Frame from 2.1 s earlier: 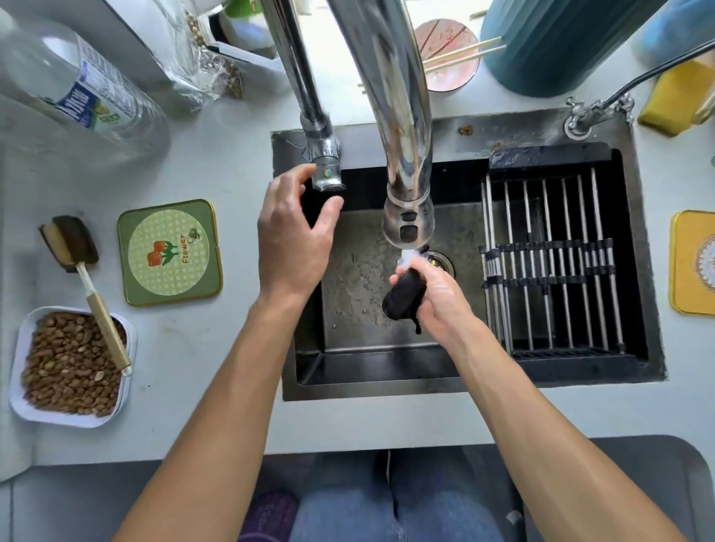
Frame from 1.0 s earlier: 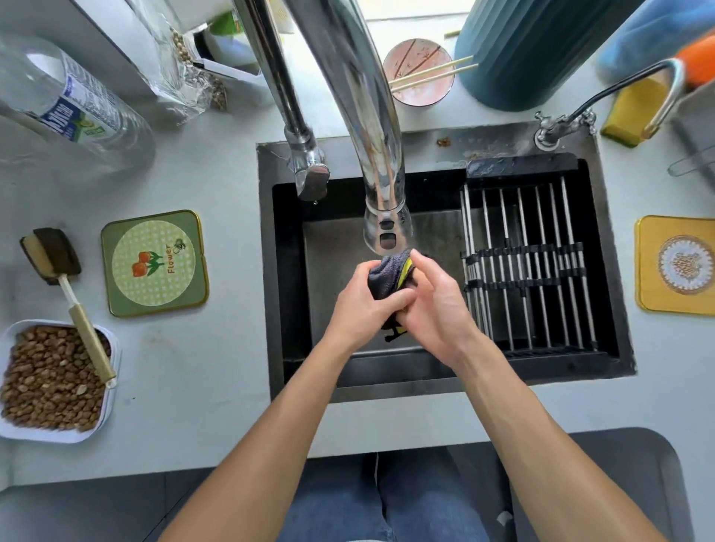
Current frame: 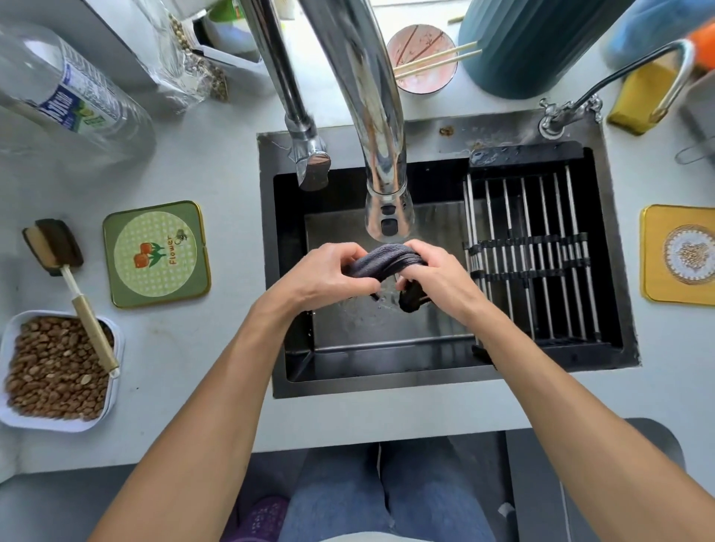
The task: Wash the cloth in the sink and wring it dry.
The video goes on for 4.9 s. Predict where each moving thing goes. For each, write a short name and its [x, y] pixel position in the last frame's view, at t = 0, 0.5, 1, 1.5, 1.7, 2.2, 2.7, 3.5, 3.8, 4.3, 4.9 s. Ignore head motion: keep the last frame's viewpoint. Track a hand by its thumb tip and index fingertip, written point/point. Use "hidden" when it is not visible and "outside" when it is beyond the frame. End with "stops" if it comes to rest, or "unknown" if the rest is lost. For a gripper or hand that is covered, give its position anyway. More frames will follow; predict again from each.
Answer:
dark gray cloth: [385, 263] [389, 266] [363, 283] [359, 307] [371, 291] [390, 293] [366, 309] [376, 283] [386, 285] [393, 288] [390, 312]
left hand: [382, 284]/[373, 273] [418, 280]/[405, 247] [384, 297]/[386, 295] [388, 325]/[373, 322] [372, 315]/[360, 305] [384, 287]/[382, 273] [391, 327]/[379, 326] [368, 282]/[365, 278] [376, 283]/[370, 274] [380, 297]/[373, 289] [428, 326]/[402, 331]
right hand: [405, 271]/[392, 265] [403, 233]/[360, 251] [416, 295]/[376, 243] [390, 284]/[371, 277] [389, 285]/[393, 280] [388, 321]/[401, 313] [407, 303]/[375, 271] [387, 303]/[402, 300] [385, 316]/[399, 311] [392, 305]/[403, 301] [390, 282]/[388, 275]

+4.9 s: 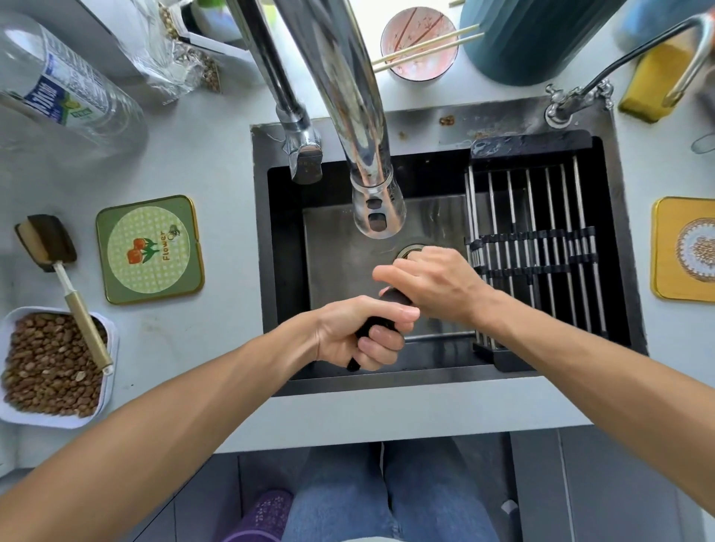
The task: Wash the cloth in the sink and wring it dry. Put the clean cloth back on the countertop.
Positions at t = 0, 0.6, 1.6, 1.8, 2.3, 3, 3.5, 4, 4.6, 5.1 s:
dark gray cloth: [384, 311] [386, 291] [395, 296] [389, 302] [417, 334] [506, 396] [651, 463] outside outside outside
left hand: [423, 325]/[396, 330] [380, 293]/[366, 297] [397, 324]/[381, 306] [417, 329]/[393, 314] [418, 352]/[417, 342] [479, 355]/[480, 349] [684, 470]/[661, 447] outside outside outside
right hand: [386, 279]/[384, 272] [401, 301]/[410, 299] [402, 308]/[406, 287] [417, 305]/[407, 303] [450, 316]/[420, 331] [516, 407]/[510, 408] [685, 463]/[639, 443] outside outside outside

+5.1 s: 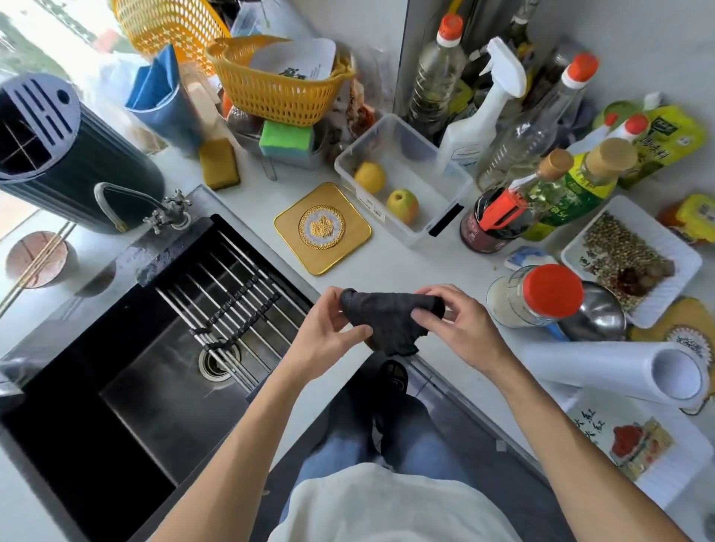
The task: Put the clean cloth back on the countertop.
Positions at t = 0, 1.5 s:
dark gray cloth: [390, 318] [394, 303]
left hand: [369, 329]/[357, 309] [380, 320]/[376, 282]
right hand: [412, 312]/[414, 306] [412, 318]/[413, 287]

